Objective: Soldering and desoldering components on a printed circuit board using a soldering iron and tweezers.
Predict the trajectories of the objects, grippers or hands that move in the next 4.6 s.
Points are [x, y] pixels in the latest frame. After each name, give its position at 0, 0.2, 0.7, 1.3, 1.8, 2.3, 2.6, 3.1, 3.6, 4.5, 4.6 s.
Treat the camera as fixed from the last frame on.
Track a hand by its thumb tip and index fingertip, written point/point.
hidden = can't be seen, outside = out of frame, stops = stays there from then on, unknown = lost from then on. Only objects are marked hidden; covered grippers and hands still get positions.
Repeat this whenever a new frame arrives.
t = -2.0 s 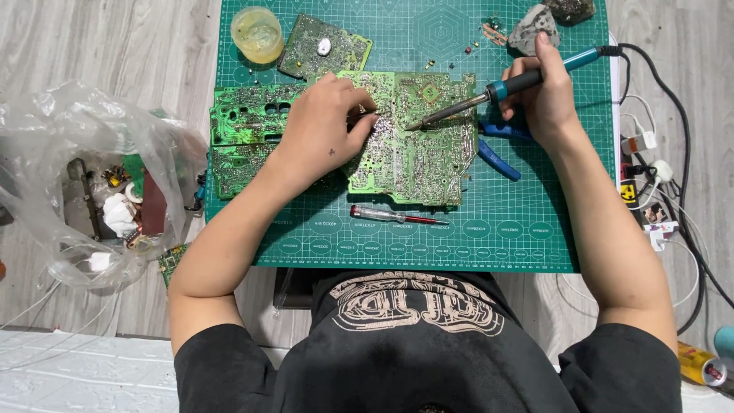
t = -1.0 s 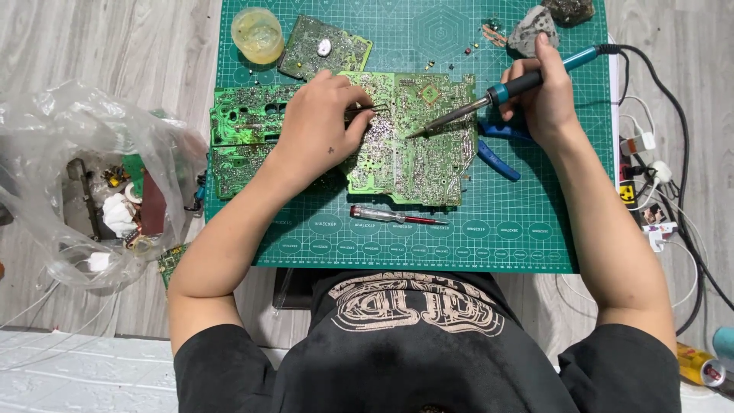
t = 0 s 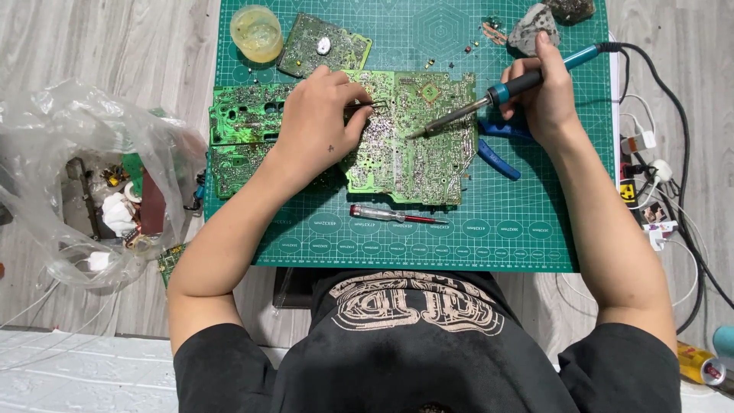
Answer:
left hand: [363, 107]/[362, 102] [367, 111]/[365, 108] [360, 102]/[357, 100] [362, 107]/[363, 105] [362, 105]/[361, 101] [371, 118]/[369, 116] [370, 118]/[369, 114] [368, 113]/[365, 109] [362, 103]/[359, 99] [368, 111]/[366, 107] [365, 107]/[364, 103]

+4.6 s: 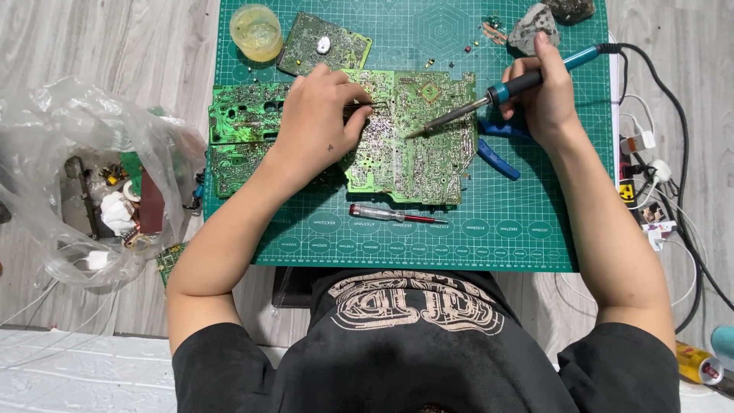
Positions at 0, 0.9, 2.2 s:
left hand: [365, 107]/[364, 103] [372, 113]/[369, 110] [375, 118]/[371, 113]

